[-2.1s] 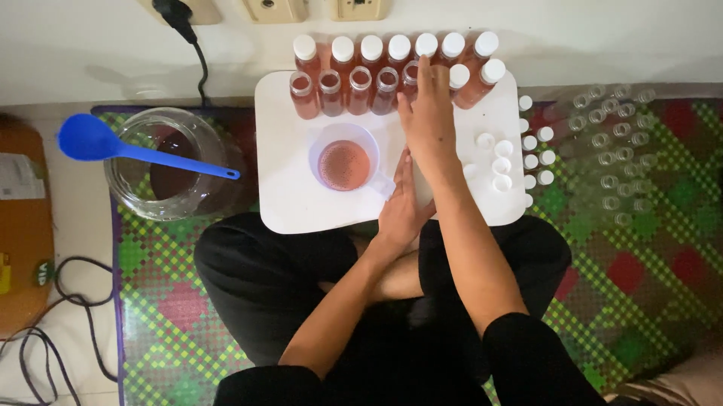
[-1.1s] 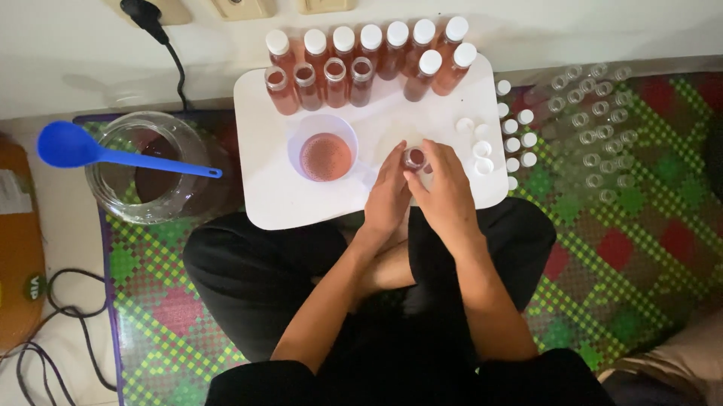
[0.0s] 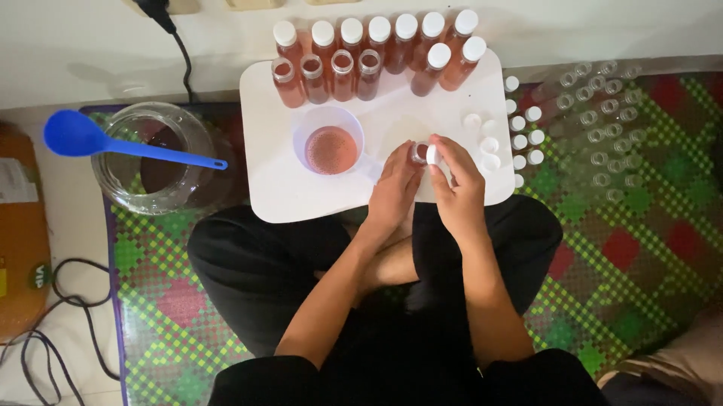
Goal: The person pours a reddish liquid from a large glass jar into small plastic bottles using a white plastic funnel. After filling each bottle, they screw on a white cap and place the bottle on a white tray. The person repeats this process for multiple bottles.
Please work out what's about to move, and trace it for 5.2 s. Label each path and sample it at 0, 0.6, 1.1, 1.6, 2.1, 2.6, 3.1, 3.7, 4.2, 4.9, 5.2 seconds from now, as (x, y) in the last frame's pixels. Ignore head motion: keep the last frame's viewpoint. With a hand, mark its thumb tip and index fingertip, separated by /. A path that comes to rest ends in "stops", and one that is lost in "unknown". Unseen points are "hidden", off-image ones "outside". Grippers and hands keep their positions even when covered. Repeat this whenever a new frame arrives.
small bottle of red liquid: (418, 156) (415, 158) (420, 159) (418, 156) (408, 91) (408, 72) (402, 70) stops
small bottle of red liquid: (368, 76) (368, 76) (368, 76) (368, 76) (368, 76) (368, 76) (368, 76) (372, 81) (414, 146) (415, 154) (415, 155)
white bottle cap: (432, 155) (419, 153) (424, 151) (422, 144) (415, 78) (416, 57) (408, 55) stops
left hand: (422, 172)/(412, 140) (420, 175)/(410, 139) (419, 178)/(410, 142) (410, 176)/(401, 135) (413, 184)/(402, 139) (417, 182)/(399, 140) (423, 177)/(381, 131) (425, 180)/(385, 144) (432, 180)/(391, 134) (421, 167)/(405, 136) (423, 166)/(406, 137)
right hand: (430, 165)/(434, 139) (420, 160)/(414, 142) (408, 156)/(421, 146) (405, 169)/(421, 144) (389, 113)/(410, 108) (391, 97)/(407, 102) (373, 93)/(384, 79) (365, 83)/(383, 60) (409, 148)/(426, 136) (464, 130)/(477, 106) (459, 135)/(461, 117)

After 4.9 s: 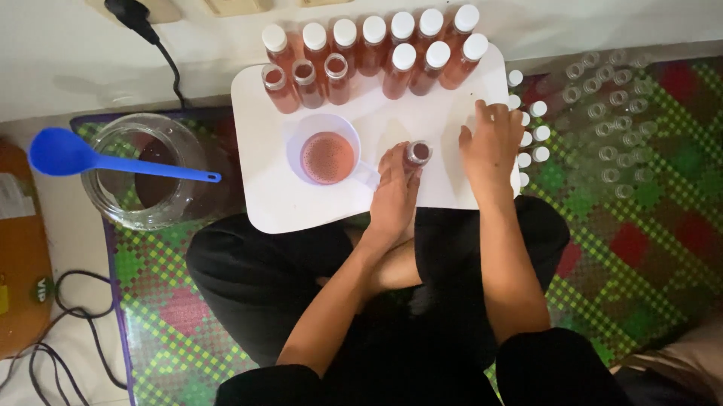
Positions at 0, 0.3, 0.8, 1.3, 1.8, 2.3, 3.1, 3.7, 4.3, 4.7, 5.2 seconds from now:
small bottle of red liquid: (415, 158) (415, 158) (416, 158) (417, 156) (415, 159) (417, 156) (422, 161) (423, 161) (421, 160) (391, 110) (370, 75)
white bottle cap: hidden hidden hidden hidden (449, 149) (431, 149) (427, 153) (425, 155) (425, 152) (401, 102) (374, 56)
left hand: (422, 170)/(404, 140) (423, 169)/(405, 141) (423, 170)/(404, 138) (423, 170)/(404, 138) (423, 169)/(403, 139) (422, 174)/(404, 141) (424, 175)/(407, 138) (422, 176)/(405, 140) (426, 179)/(402, 143) (437, 179)/(408, 151) (429, 180)/(415, 154)
right hand: (464, 130)/(477, 104) (459, 135)/(461, 116) (437, 154)/(435, 131) (440, 141)/(439, 124) (443, 155)/(446, 136) (422, 155)/(428, 134) (412, 158)/(427, 148) (410, 162)/(423, 140) (399, 161)/(426, 146) (389, 120)/(389, 88) (367, 69)/(367, 49)

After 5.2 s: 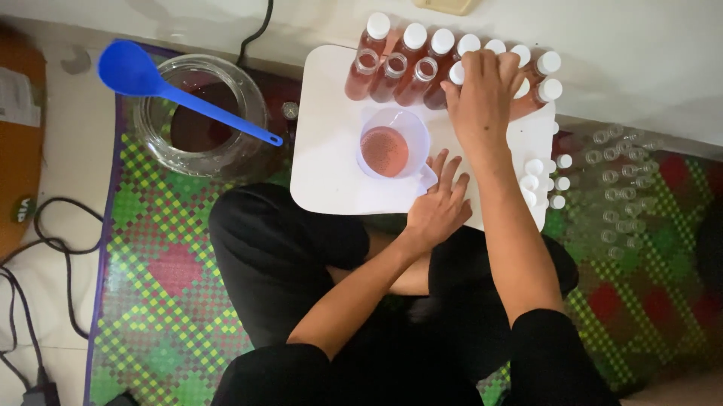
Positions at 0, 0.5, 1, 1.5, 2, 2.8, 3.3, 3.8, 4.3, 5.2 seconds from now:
small bottle of red liquid: (416, 83) (417, 84) (414, 87) (437, 113) (484, 161) (483, 170) (475, 173) stops
white bottle cap: (529, 198) (529, 198) (529, 198) (529, 198) (529, 198) (529, 198) (525, 195) (516, 188) (504, 167) (496, 166)
left hand: (467, 202)/(462, 175) (463, 199)/(463, 177) (462, 196)/(462, 175) (462, 195)/(458, 171) (471, 195)/(459, 164) (470, 184)/(468, 155) stops
right hand: (447, 83)/(461, 65) (426, 83)/(429, 53) (421, 82)/(426, 63) (445, 119)/(450, 87) (489, 163)/(503, 140) (479, 182)/(504, 151) (512, 198)/(525, 185) (511, 193)/(515, 179) (495, 174)/(505, 180) (478, 166)/(496, 170)

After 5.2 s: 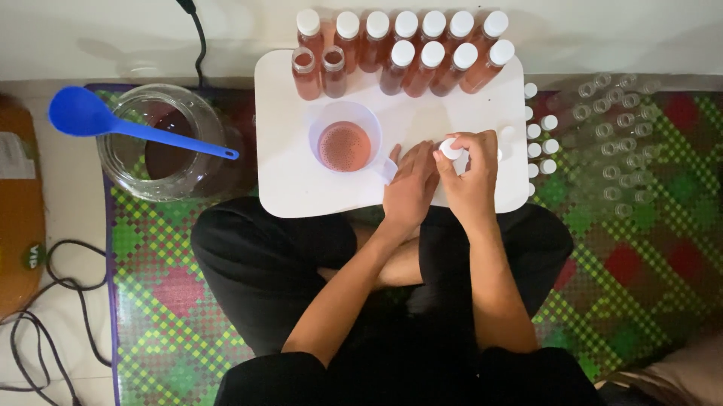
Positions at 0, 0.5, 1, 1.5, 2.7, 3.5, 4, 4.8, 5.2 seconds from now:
small bottle of red liquid: (442, 157) (440, 157) (439, 154) (439, 157) (376, 74) hidden hidden (364, 71) (364, 71)
small bottle of red liquid: (333, 71) (333, 71) (333, 71) (333, 71) (333, 71) (335, 74) (339, 83) (424, 123) (438, 152)
white bottle cap: (451, 148) (449, 149) (448, 146) (448, 148) (378, 57) hidden hidden (368, 54) (368, 54)
left hand: (438, 173)/(430, 142) (437, 172)/(429, 141) (433, 172)/(427, 140) (434, 173)/(427, 142) (443, 176)/(426, 152) (439, 177)/(428, 158) (440, 172)/(428, 156) (446, 179)/(423, 159) (445, 175)/(426, 141)
right hand: (433, 151)/(452, 151) (435, 155)/(450, 135) (426, 156)/(453, 132) (428, 149)/(452, 142) (383, 72)/(369, 43) (337, 82)/(330, 46) (344, 88)/(341, 69) (427, 127)/(425, 101) (432, 157)/(439, 131)

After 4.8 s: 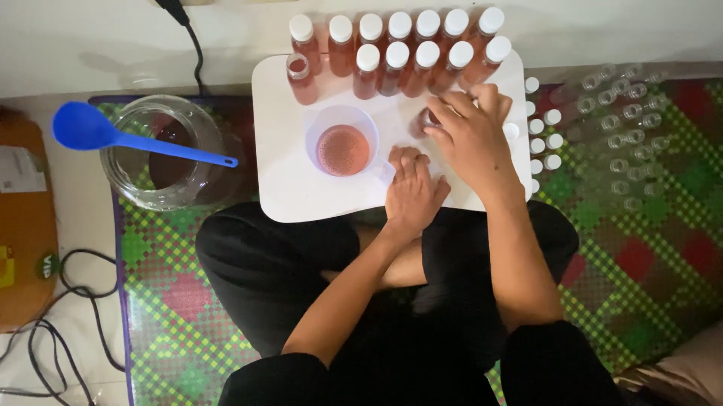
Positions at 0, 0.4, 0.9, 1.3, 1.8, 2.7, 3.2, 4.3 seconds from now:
small bottle of red liquid: (424, 123) (439, 152) (434, 152) (436, 150) (438, 143) (432, 148) stops
white bottle cap: hidden hidden (488, 153) (464, 161) (450, 143) (441, 140) (442, 139) (445, 136)
left hand: (447, 179)/(423, 159) (445, 175)/(426, 141) (443, 165)/(425, 145) (444, 165)/(423, 144) (440, 166)/(423, 142) stops
right hand: (426, 127)/(424, 101) (432, 157)/(438, 131) (480, 169)/(488, 144) (453, 169)/(476, 156) (443, 154)/(453, 134) (444, 147)/(431, 130) (447, 146)/(431, 125) (445, 150)/(440, 129)

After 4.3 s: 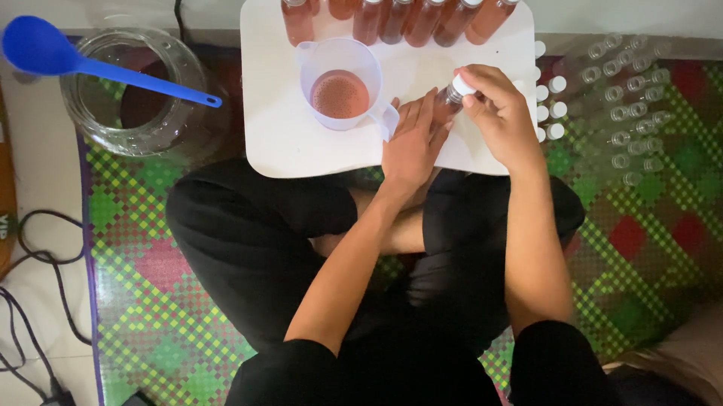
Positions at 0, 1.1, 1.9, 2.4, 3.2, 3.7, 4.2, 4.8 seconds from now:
small bottle of red liquid: (448, 101) (446, 103) (448, 102) (448, 105) (444, 84) (376, 25) (322, 13) (322, 10)
white bottle cap: (463, 85) (456, 94) (461, 92) (460, 92) (454, 65) (384, 3) outside outside
left hand: (449, 126)/(434, 90) (447, 125)/(433, 89) (450, 126)/(435, 90) (446, 127)/(435, 90) (458, 136)/(426, 91) (440, 198)/(440, 179) (303, 93)/(292, 70) (307, 32)/outside
right hand: (462, 101)/(458, 75) (454, 109)/(450, 82) (451, 106)/(462, 95) (444, 95)/(461, 99) (447, 82)/(448, 47) (385, 31)/outside (327, 13)/outside (328, 16)/outside

